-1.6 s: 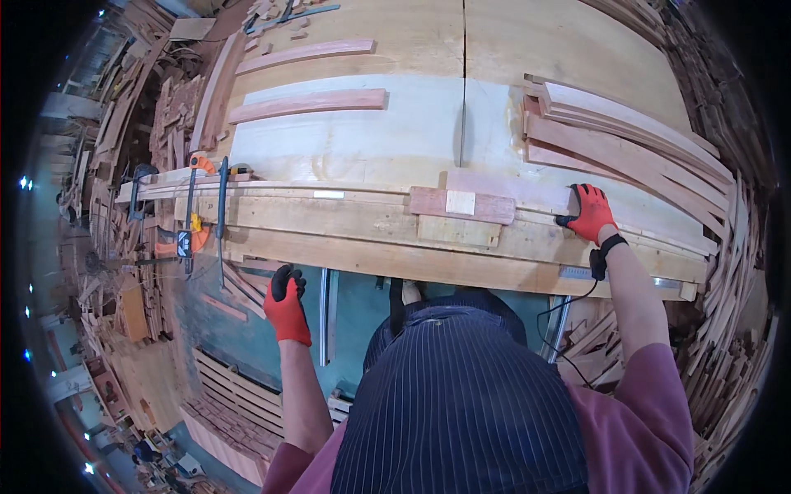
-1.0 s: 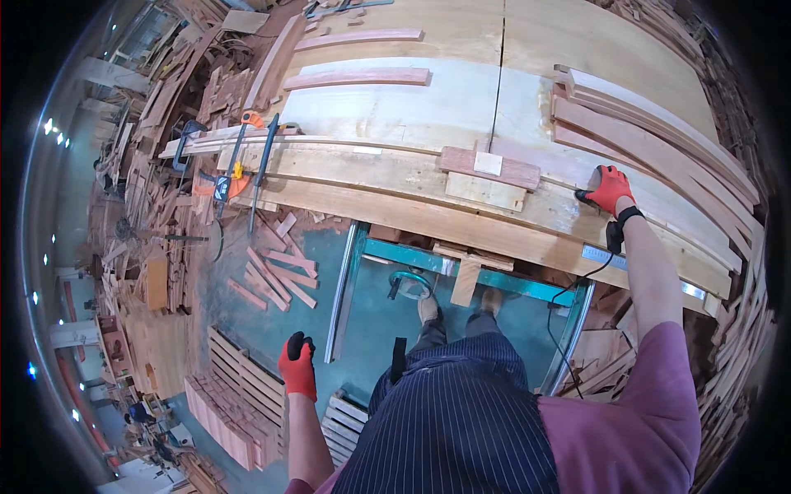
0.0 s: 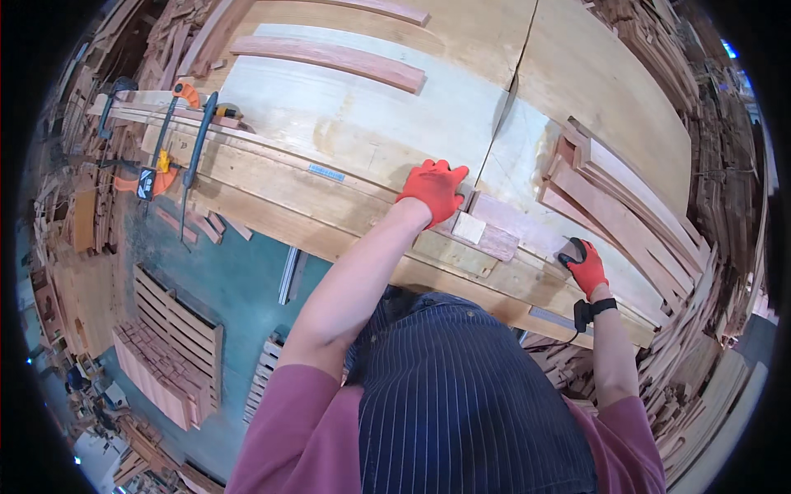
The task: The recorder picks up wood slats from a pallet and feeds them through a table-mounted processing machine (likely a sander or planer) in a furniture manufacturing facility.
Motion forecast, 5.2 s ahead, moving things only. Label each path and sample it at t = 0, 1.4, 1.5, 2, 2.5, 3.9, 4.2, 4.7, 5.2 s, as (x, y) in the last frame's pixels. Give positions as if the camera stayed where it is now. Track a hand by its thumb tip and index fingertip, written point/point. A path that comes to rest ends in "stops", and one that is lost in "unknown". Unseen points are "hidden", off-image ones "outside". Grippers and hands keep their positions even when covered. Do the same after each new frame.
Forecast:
long pinkish wood slat: (575, 253) (590, 266) (593, 263) (592, 263) (541, 238) (418, 175) (457, 201) (457, 201) (467, 200)
small wood end scrap: (455, 193) (448, 184) (449, 184) (431, 172) hidden hidden hidden hidden hidden
sliding plywood saw table with fence: (439, 154) (451, 159) (451, 159) (451, 159) (451, 159) (451, 159) (451, 159) (451, 153) (457, 145)
left hand: (458, 197)/(459, 177) (441, 177)/(443, 162) (441, 177)/(442, 162) (419, 171)/(421, 155) outside (363, 185)/(364, 134) (374, 195)/(384, 146) (370, 191)/(380, 143) (369, 184)/(380, 137)
right hand: (566, 263)/(576, 241) (596, 271)/(596, 258) (599, 267)/(599, 258) (590, 269)/(599, 250) (552, 251)/(560, 233) (456, 185)/(470, 154) (547, 275)/(571, 236) (545, 273)/(565, 239) (541, 268)/(566, 239)

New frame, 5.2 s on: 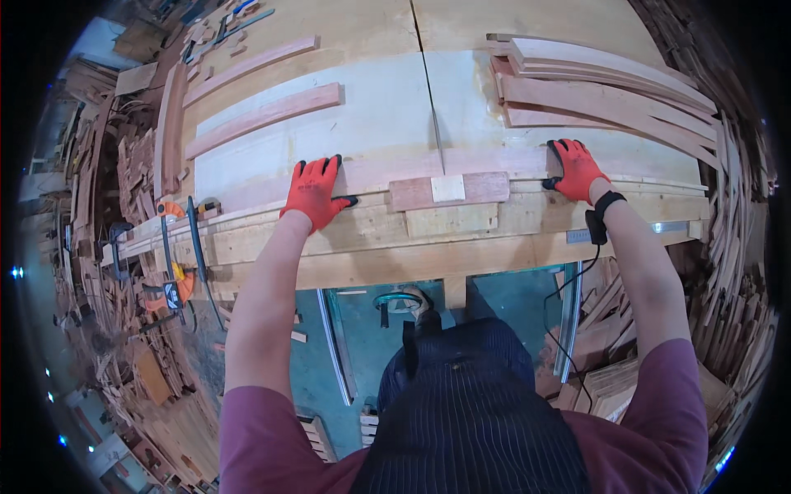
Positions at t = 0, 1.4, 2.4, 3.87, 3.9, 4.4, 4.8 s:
long pinkish wood slat: (439, 163) (545, 159) (565, 151) (554, 157) (545, 157) (374, 173) (337, 183)
cut pale wood slat: hidden (320, 190) (236, 109) (228, 103) stops
left hand: (349, 201)/(334, 157) (325, 195)/(313, 180) (236, 111)/(225, 120) (266, 300)/(233, 307) (267, 299)/(234, 306) (270, 324)/(243, 331) (278, 342)/(254, 348)
right hand: (550, 184)/(554, 143) (537, 190)/(550, 151) (542, 193)/(548, 153) (578, 156)/(574, 145) (574, 155)/(569, 144) (415, 163)/(419, 155) (374, 171)/(379, 161)

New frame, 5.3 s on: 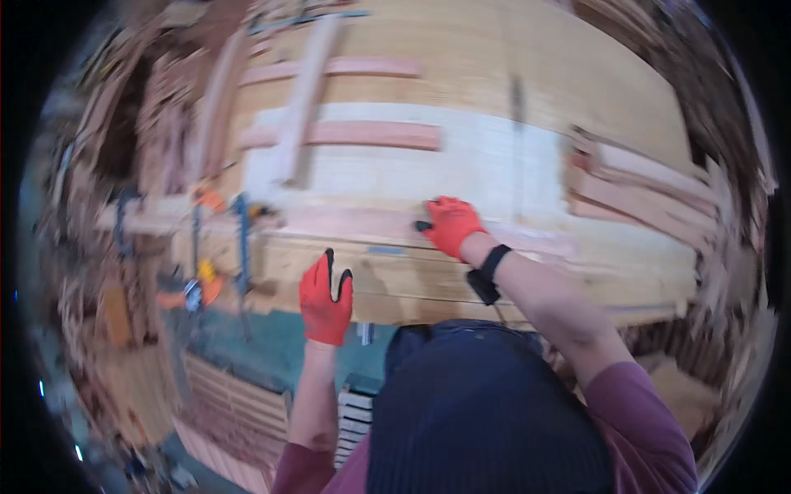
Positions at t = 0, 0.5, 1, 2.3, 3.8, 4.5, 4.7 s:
long pinkish wood slat: (414, 227) (453, 235) (453, 234) (441, 232) (344, 85) (321, 84) (324, 81)
short wood slat offcut: hidden hidden hidden (591, 253) (562, 251) (560, 247) (554, 247)
left hand: (350, 280)/(325, 252) (419, 259)/(421, 212) (414, 254)/(417, 209) (409, 255)/(411, 206) (358, 105)/(337, 75) (340, 106)/(291, 90) (338, 104)/(294, 88)
right hand: (425, 228)/(433, 212) (593, 281)/(604, 260) (598, 277)/(602, 262) (591, 274)/(599, 259) (559, 255)/(561, 236) stops

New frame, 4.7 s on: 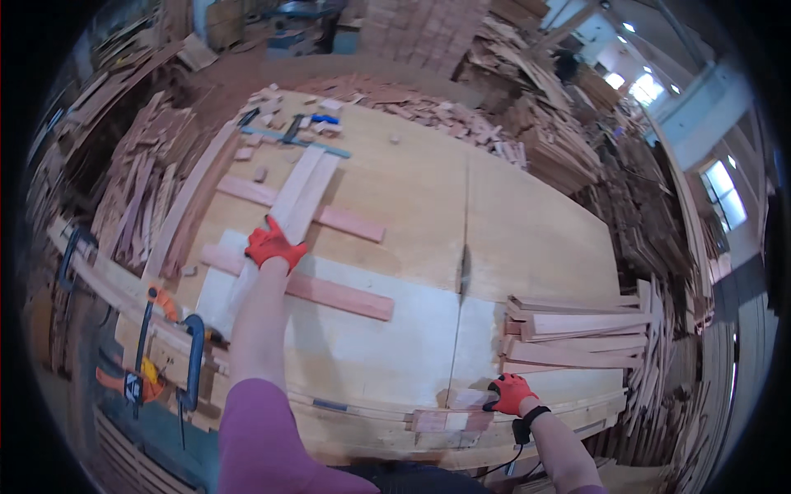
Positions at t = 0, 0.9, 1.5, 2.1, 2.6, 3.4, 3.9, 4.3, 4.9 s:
long pinkish wood slat: (591, 324) (591, 324) (586, 325) (584, 374) (571, 393) (543, 393) (530, 396) stops
short wood slat offcut: (484, 399) (642, 289) hidden hidden hidden hidden hidden hidden hidden
left hand: (303, 250)/(267, 217) (264, 375)/(248, 356) (446, 440)/(436, 422) (406, 404)/(403, 390) (405, 435)/(413, 411) (399, 384)/(384, 359) (407, 396)/(403, 374) (423, 406)/(426, 378) (335, 446)/(316, 421)
right hand: (487, 408)/(492, 386) (664, 318)/(661, 304) (565, 333)/(562, 318) (525, 400)/(527, 393) (531, 418)/(529, 391) (519, 393)/(524, 388) (519, 407)/(527, 383) (520, 414)/(533, 383) (516, 414)/(530, 386)

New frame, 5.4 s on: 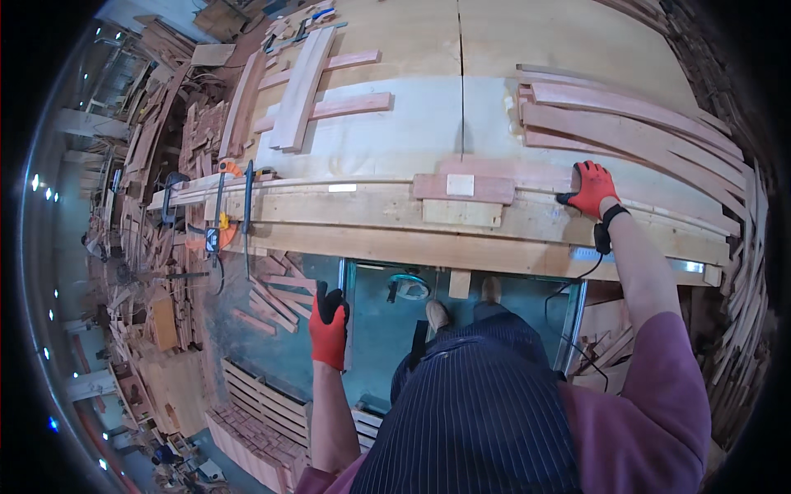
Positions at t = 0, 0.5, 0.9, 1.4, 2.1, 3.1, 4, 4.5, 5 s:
long pinkish wood slat: (587, 183) (585, 177) (589, 181) (604, 182) (574, 175) (432, 168) (468, 173) stops
left hand: (342, 306)/(324, 285) (344, 358)/(323, 335) (360, 263)/(338, 238) (446, 171)/(435, 146) (299, 35)/(309, 27) (261, 274)/(262, 278) (379, 194)/(378, 156) (378, 193)/(376, 155) (377, 188)/(375, 151)
right hand: (564, 200)/(579, 166) (562, 194)/(578, 162) (563, 198)/(581, 167) (596, 187)/(595, 175) (573, 183)/(573, 167) (436, 170)/(440, 157) (571, 207)/(578, 159) (573, 206)/(576, 167) (567, 201)/(577, 165)

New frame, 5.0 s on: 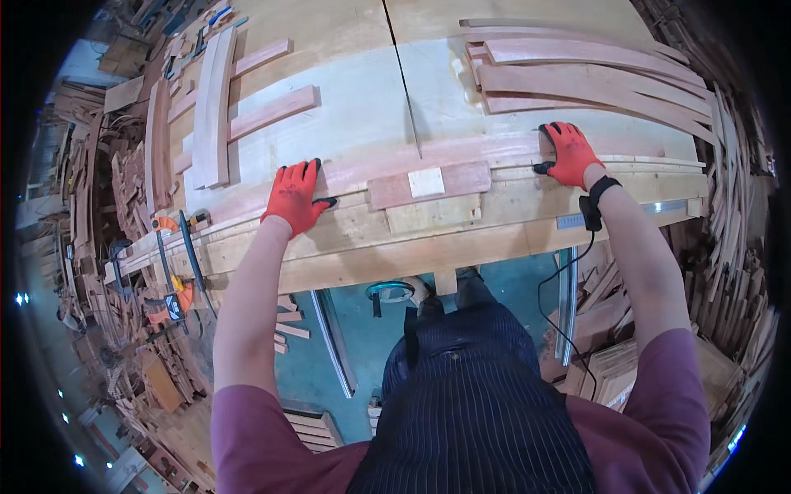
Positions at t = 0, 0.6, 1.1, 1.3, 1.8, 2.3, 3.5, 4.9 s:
long pinkish wood slat: (426, 154) (421, 153) (404, 165) (548, 145) (549, 141) (550, 145) (432, 162) (329, 176)
cut pale wood slat: hidden hidden hidden (306, 184) (244, 99) (230, 105) stops
left hand: (327, 202)/(313, 160) (329, 200)/(312, 160) (316, 193)/(303, 172) (305, 196)/(298, 175) (249, 83)/(235, 85) (250, 109)/(235, 92) (187, 204)/(184, 205) (328, 202)/(315, 160)
right hand: (542, 167)/(545, 126) (532, 167)/(544, 123) (532, 173)/(542, 132) (534, 172)/(541, 132) (539, 174)/(545, 133) (543, 179)/(548, 133) (456, 163)/(452, 144) (370, 180)/(370, 152)

